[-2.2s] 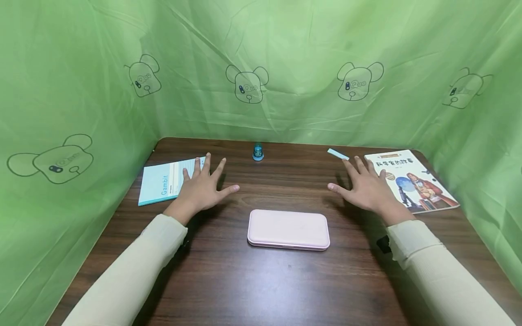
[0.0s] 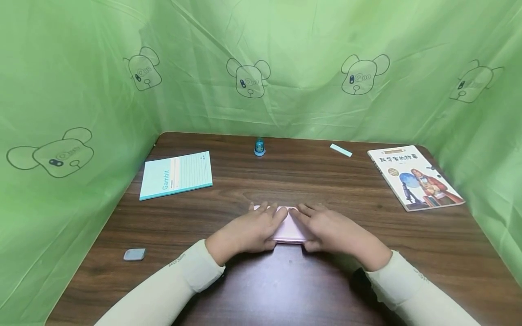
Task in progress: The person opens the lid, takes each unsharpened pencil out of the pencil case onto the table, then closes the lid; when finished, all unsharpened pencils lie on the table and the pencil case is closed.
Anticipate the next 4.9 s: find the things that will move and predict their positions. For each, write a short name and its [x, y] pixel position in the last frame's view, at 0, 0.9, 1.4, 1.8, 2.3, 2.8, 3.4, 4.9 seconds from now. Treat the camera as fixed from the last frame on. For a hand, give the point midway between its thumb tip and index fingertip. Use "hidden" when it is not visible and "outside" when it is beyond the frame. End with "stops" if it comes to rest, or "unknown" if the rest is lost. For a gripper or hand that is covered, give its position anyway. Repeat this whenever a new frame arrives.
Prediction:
pink pencil case: [290, 225] [291, 217] [292, 208] [292, 208] [293, 204] [291, 197] stops
black and yellow striped pencil: hidden [292, 211] [292, 211] [292, 211] [292, 211] [292, 211] [292, 209] [345, 179]
left hand: [279, 230] [258, 217] [261, 222] [261, 222] [263, 219] [263, 220] [263, 219] [258, 215]
right hand: [299, 228] [312, 198] [318, 176] [317, 179] [323, 175] [313, 212] [312, 215] [361, 194]

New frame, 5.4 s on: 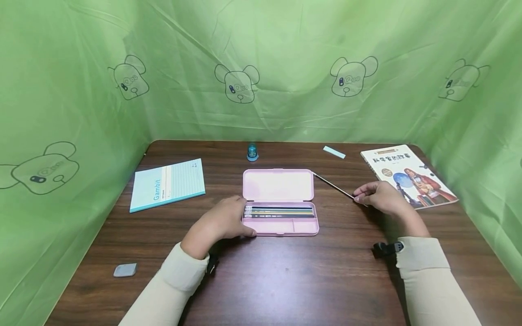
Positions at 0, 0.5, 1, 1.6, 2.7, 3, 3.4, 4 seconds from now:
yellow pencil: [280, 213] [280, 213] [280, 213] [281, 214] [316, 184] [344, 166] [347, 176] [344, 191]
right hand: [356, 199] [331, 196] [300, 215] [298, 219] [334, 181] [363, 168] [362, 177] [359, 185]

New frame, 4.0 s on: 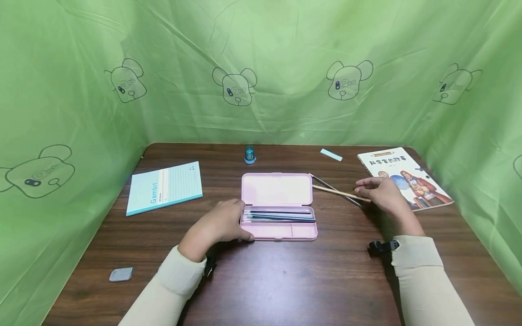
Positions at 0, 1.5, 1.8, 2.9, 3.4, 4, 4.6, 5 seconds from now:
yellow pencil: [341, 193] hidden hidden [340, 225] stops
dark blue pencil: hidden [276, 213] [278, 213] [339, 180] [337, 185] stops
right hand: [356, 187] [298, 221] [300, 217] [355, 192] [354, 194] [351, 192] [306, 205] [295, 217]

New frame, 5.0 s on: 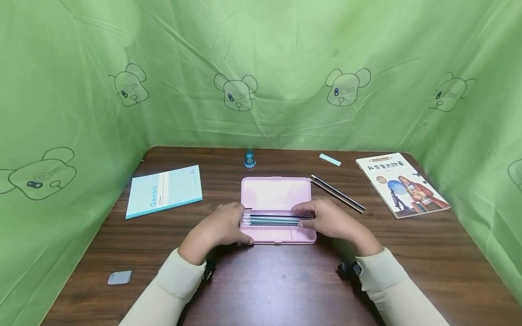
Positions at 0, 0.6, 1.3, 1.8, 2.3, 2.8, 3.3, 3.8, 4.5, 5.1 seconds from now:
dark gray pencil: [278, 216] [278, 220] [283, 212] [333, 177] [341, 189] [341, 192] stops
right hand: [295, 220] [292, 223] [301, 216] [347, 189] [355, 197] [354, 199] [342, 194] [297, 222] [293, 227] [299, 224]

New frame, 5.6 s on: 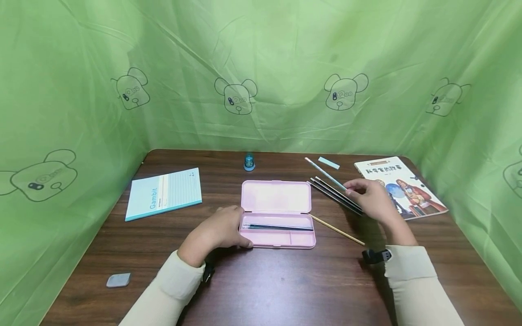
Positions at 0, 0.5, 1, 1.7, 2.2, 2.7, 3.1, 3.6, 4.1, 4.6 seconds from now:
teal pencil: [329, 177] [341, 188] [341, 191] stops
dark blue pencil: [278, 227] [278, 227] [278, 227] [278, 227] [278, 227] [277, 227] [277, 226] [299, 190] [339, 182] [345, 187]
right hand: [344, 190] [358, 201] [359, 203] [333, 201] [294, 228] [292, 232] [293, 231] [318, 202] [352, 196] [359, 200]

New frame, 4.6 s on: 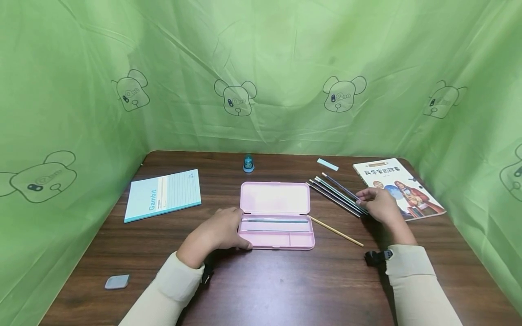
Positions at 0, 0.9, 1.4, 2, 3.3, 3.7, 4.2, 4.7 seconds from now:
pale blue-green pencil: [276, 231] [276, 231] [276, 231] [276, 231] [276, 225] [307, 186] [343, 185] [345, 192]
right hand: [358, 201] [347, 196] [295, 225] [294, 230] [298, 228] [327, 199] [358, 197] [361, 202]

